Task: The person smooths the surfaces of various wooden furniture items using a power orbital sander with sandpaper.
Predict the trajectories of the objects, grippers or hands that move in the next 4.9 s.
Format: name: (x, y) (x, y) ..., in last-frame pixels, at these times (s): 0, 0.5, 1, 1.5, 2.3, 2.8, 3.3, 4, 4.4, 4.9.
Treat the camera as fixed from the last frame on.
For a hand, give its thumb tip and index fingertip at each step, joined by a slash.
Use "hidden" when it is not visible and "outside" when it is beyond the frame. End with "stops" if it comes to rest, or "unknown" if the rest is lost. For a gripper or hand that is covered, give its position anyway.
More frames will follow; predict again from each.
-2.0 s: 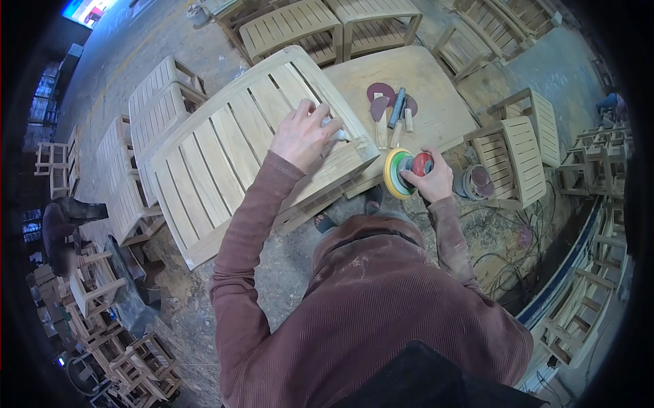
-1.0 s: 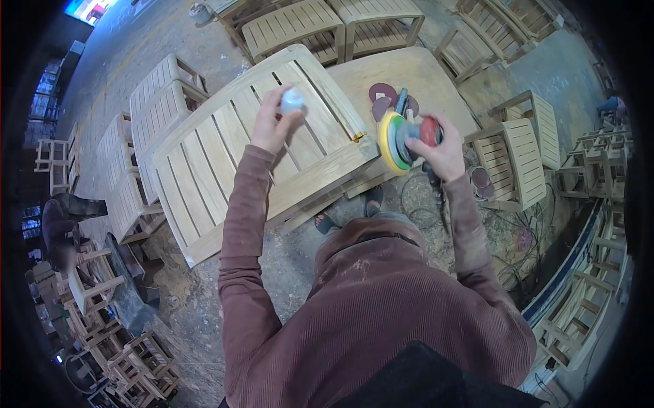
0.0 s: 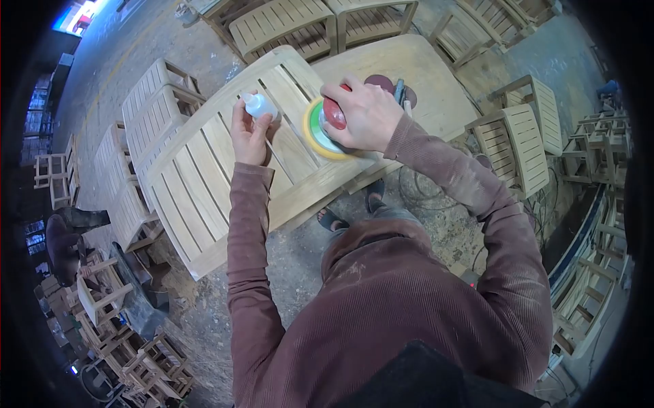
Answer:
orbital sander with red top and yellow pad: (329, 124) (310, 131) (313, 134) (385, 144) (385, 124) (264, 38) (274, 51) (334, 43) (252, 62) (184, 117)
small white plastic glue bottle: (259, 106) (243, 109) (248, 111) (258, 106) (259, 102) (247, 103) (236, 111) (238, 102) (187, 149) (168, 269)
left hand: (270, 113)/(253, 93) (251, 113)/(237, 96) (254, 115)/(239, 97) (270, 109)/(248, 94) (266, 107)/(248, 92) (259, 107)/(237, 96) (245, 113)/(225, 102) (247, 103)/(228, 94) (195, 148)/(179, 147) (169, 263)/(164, 267)
right hand: (329, 115)/(330, 89) (309, 127)/(304, 104) (317, 135)/(313, 107) (386, 133)/(387, 127) (389, 126)/(385, 101) (253, 29)/(254, 17) (265, 41)/(266, 31) (332, 33)/(338, 17) (239, 50)/(240, 41) (168, 112)/(171, 90)

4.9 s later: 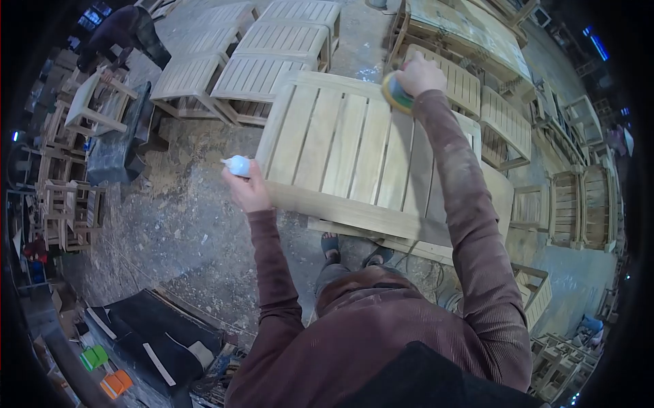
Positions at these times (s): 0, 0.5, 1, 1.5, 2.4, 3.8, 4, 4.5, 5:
orbital sander with red top and yellow pad: (402, 89) (304, 70) (430, 108) (456, 141) (367, 76) (464, 108) (461, 109) (316, 75) (441, 102)
small white plastic glue bottle: (239, 166) (236, 164) (244, 170) (276, 183) (301, 190) stops
left hand: (250, 163)/(236, 160) (248, 161)/(233, 158) (251, 166)/(248, 165) (282, 181)/(278, 178) (315, 197)/(303, 179) (309, 199)/(299, 182) (304, 198)/(294, 181) (306, 201)/(294, 184) (310, 200)/(302, 180)
right hand: (401, 72)/(416, 63) (301, 51)/(312, 40) (423, 95)/(435, 75) (459, 134)/(469, 113) (371, 54)/(390, 50) (467, 87)/(480, 86) (464, 85)/(477, 84) (314, 55)/(329, 43) (447, 84)/(459, 79)

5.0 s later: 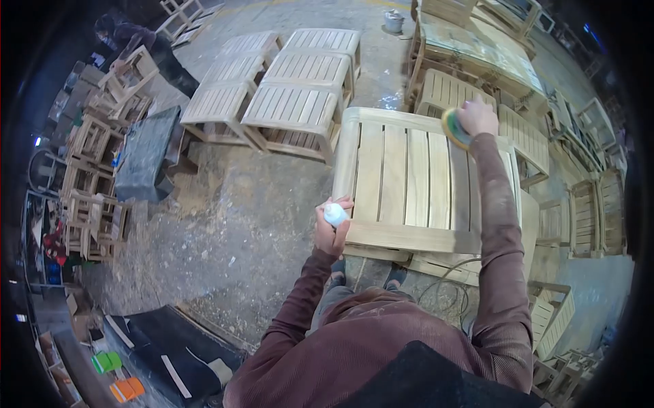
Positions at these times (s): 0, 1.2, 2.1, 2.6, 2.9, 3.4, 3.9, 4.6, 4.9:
orbital sander with red top and yellow pad: (459, 126) (362, 103) (460, 119) (514, 142) (457, 111) (433, 116) (522, 145) (408, 100) (468, 119)
left hand: (346, 220)/(338, 202) (348, 220)/(336, 202) (352, 218)/(347, 203) (346, 219)/(340, 203) (345, 221)/(339, 203) (359, 224)/(353, 205) (343, 217)/(332, 200) stops
right hand: (463, 109)/(474, 103) (358, 84)/(372, 73) (469, 106)/(479, 100) (521, 128)/(532, 129) (456, 100)/(466, 98) (412, 102)/(423, 94) (516, 129)/(528, 129) (392, 93)/(402, 86) (473, 105)/(486, 102)

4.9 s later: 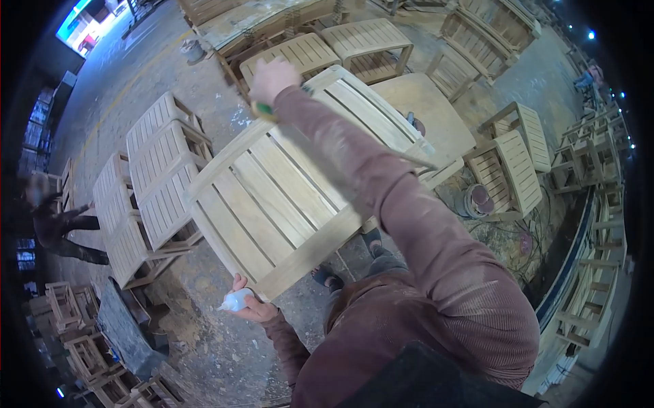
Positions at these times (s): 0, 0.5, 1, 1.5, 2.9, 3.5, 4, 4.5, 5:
orbital sander with red top and yellow pad: (265, 102) (313, 73) (187, 214) (227, 303) (294, 277) (445, 147) (447, 165) (441, 139) (440, 132)
small white plastic glue bottle: (236, 301) (234, 302) (225, 315) (236, 313) (237, 306) (229, 305) (240, 294) (296, 216) (453, 135)
left hand: (244, 295)/(229, 289) (244, 294)/(230, 288) (234, 308)/(229, 297) (235, 313)/(235, 299) (235, 302)/(238, 291) (226, 297)/(225, 295) (244, 276)/(237, 275) (305, 209)/(281, 211) (445, 157)/(437, 133)
right hand: (256, 87)/(267, 68) (302, 56)/(316, 41) (165, 207)/(162, 190) (230, 306)/(218, 294) (293, 296)/(284, 283) (450, 140)/(448, 127) (446, 166)/(451, 155) (441, 144)/(450, 135) (460, 150)/(455, 124)

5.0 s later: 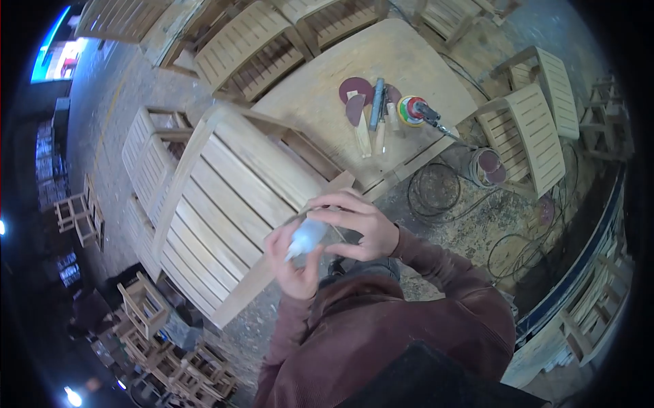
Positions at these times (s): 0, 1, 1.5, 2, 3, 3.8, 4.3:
orbital sander with red top and yellow pad: (413, 110) (413, 110) (406, 108) (382, 92) (316, 155) (308, 149) (296, 139)
small white plastic glue bottle: (307, 237) (405, 139) stops
left hand: (319, 244)/(295, 222) (309, 266)/(300, 248) (299, 207)/(270, 171) (274, 150)/(278, 147) (263, 146)/(271, 145) stops
right hand: (334, 242)/(319, 209) (403, 142)/(405, 131) (413, 115)/(414, 97) (391, 102)/(389, 79) (321, 167)/(308, 164) (315, 161)/(300, 159) (285, 149)/(282, 138)

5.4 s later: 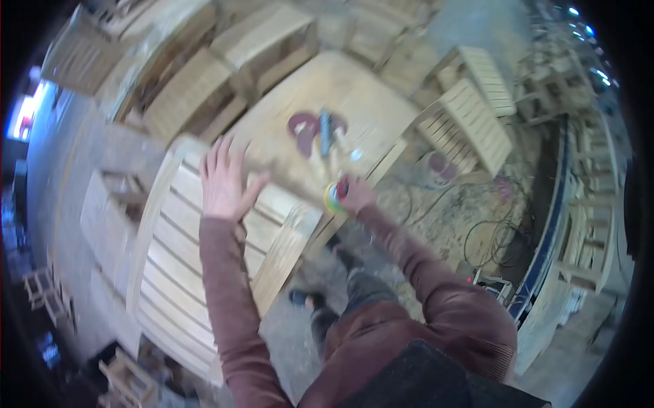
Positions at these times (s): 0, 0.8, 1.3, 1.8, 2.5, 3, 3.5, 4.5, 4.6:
orbital sander with red top and yellow pad: (338, 195) (271, 282) hidden hidden hidden hidden hidden (281, 274) (285, 266)
left hand: (262, 180)/(247, 147) (216, 374)/(187, 370) (212, 391)/(192, 376) (198, 379)/(184, 365) (194, 379)/(180, 365) (195, 379)/(181, 363) (197, 379)/(183, 362) (198, 378)/(186, 362) (197, 379)/(189, 363)
right hand: (340, 194)/(344, 180) (253, 280)/(253, 278) (267, 273)/(266, 268) (269, 293)/(269, 280) (245, 330)/(239, 321) (271, 279)/(273, 275) (269, 255)/(266, 247) (283, 279)/(287, 262) (284, 272)/(290, 256)

